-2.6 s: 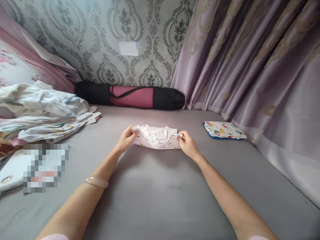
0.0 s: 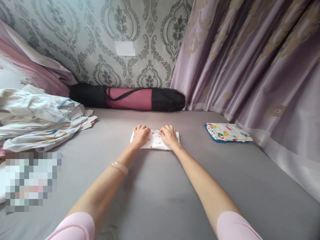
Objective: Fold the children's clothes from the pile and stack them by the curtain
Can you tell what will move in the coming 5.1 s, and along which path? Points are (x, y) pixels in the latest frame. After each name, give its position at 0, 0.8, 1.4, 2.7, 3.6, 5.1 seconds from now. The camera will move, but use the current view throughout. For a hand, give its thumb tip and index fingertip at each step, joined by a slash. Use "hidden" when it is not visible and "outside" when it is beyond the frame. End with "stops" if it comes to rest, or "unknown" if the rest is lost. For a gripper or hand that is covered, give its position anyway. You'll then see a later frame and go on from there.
left hand: (148, 131)/(150, 131) (151, 139)/(145, 131) (143, 139)/(140, 133) (139, 142)/(139, 135) (136, 139)/(137, 133) (144, 138)/(144, 138)
right hand: (161, 133)/(160, 132) (156, 142)/(158, 133) (175, 136)/(176, 131) (153, 140)/(153, 133) (142, 139)/(143, 131) (165, 134)/(164, 129)

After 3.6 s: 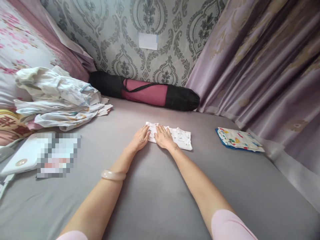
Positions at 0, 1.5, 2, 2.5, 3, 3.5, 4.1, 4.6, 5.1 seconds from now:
white baby top with small colorful print: (169, 136) (169, 136) (167, 136) (167, 137) (169, 135) (172, 134) (166, 153) stops
left hand: (149, 132)/(150, 127) (157, 132)/(157, 133) (152, 125)/(154, 123) (153, 125)/(154, 125) (153, 123)/(154, 123) (152, 119)/(153, 119) (139, 161)/(147, 160) (153, 151)/(159, 145) (152, 152)/(154, 146)
right hand: (155, 134)/(156, 126) (178, 132)/(177, 127) (187, 134)/(184, 130) (186, 133)/(183, 132) (190, 132)/(187, 130) (197, 131)/(194, 129) (198, 167)/(187, 166) (169, 151)/(166, 141) (160, 151)/(161, 140)

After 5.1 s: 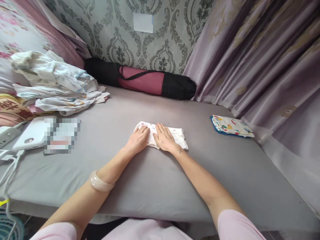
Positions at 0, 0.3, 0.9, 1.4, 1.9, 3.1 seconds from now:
left hand: (147, 135)/(150, 131) (146, 136)/(150, 131) (145, 136)/(148, 133) (143, 135)/(147, 131) (141, 133)/(144, 128) (133, 129)/(137, 125)
right hand: (154, 134)/(156, 126) (163, 131)/(166, 123) (171, 134)/(174, 126) (171, 134)/(174, 126) (160, 135)/(163, 127) (142, 129)/(145, 121)

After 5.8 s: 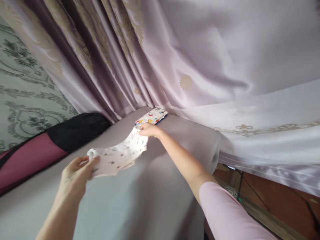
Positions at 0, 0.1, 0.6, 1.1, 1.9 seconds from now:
white baby top with small colorful print: (119, 156) (133, 144) (170, 128) (169, 131) (168, 132)
left hand: (105, 153)/(99, 154) (117, 147)/(110, 148) (160, 137)/(156, 134) (163, 141)/(159, 137) (161, 143)/(163, 141)
right hand: (141, 135)/(139, 137) (153, 125)/(149, 125) (184, 113)/(181, 111) (186, 120)/(181, 116) (173, 121)/(175, 119)

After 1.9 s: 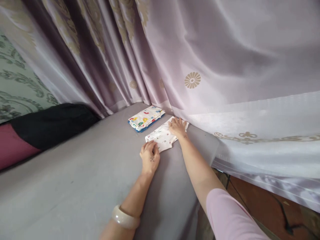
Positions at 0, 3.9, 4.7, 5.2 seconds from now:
right hand: (170, 122)/(173, 119) (103, 204)/(98, 192) (94, 206)/(95, 188) (91, 208)/(91, 194)

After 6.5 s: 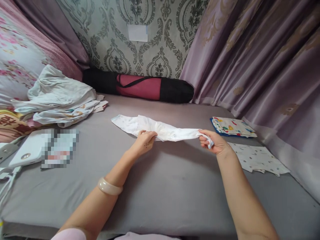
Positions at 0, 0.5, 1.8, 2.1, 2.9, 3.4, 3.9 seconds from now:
white tie-front baby top with blue trim: (158, 130) (159, 134) (161, 128) (166, 130) (160, 114) (161, 127) (165, 133)
left hand: (154, 137)/(158, 138) (160, 137)/(161, 137) (151, 130)/(153, 128) (146, 122)/(149, 120) (135, 72)/(135, 77) (149, 90)/(145, 91) (156, 91)/(150, 93)
right hand: (197, 131)/(199, 133) (187, 134)/(185, 131) (181, 120)/(179, 119) (186, 121)/(181, 118) (202, 86)/(196, 87) (191, 99)/(188, 102) (188, 107)/(185, 108)

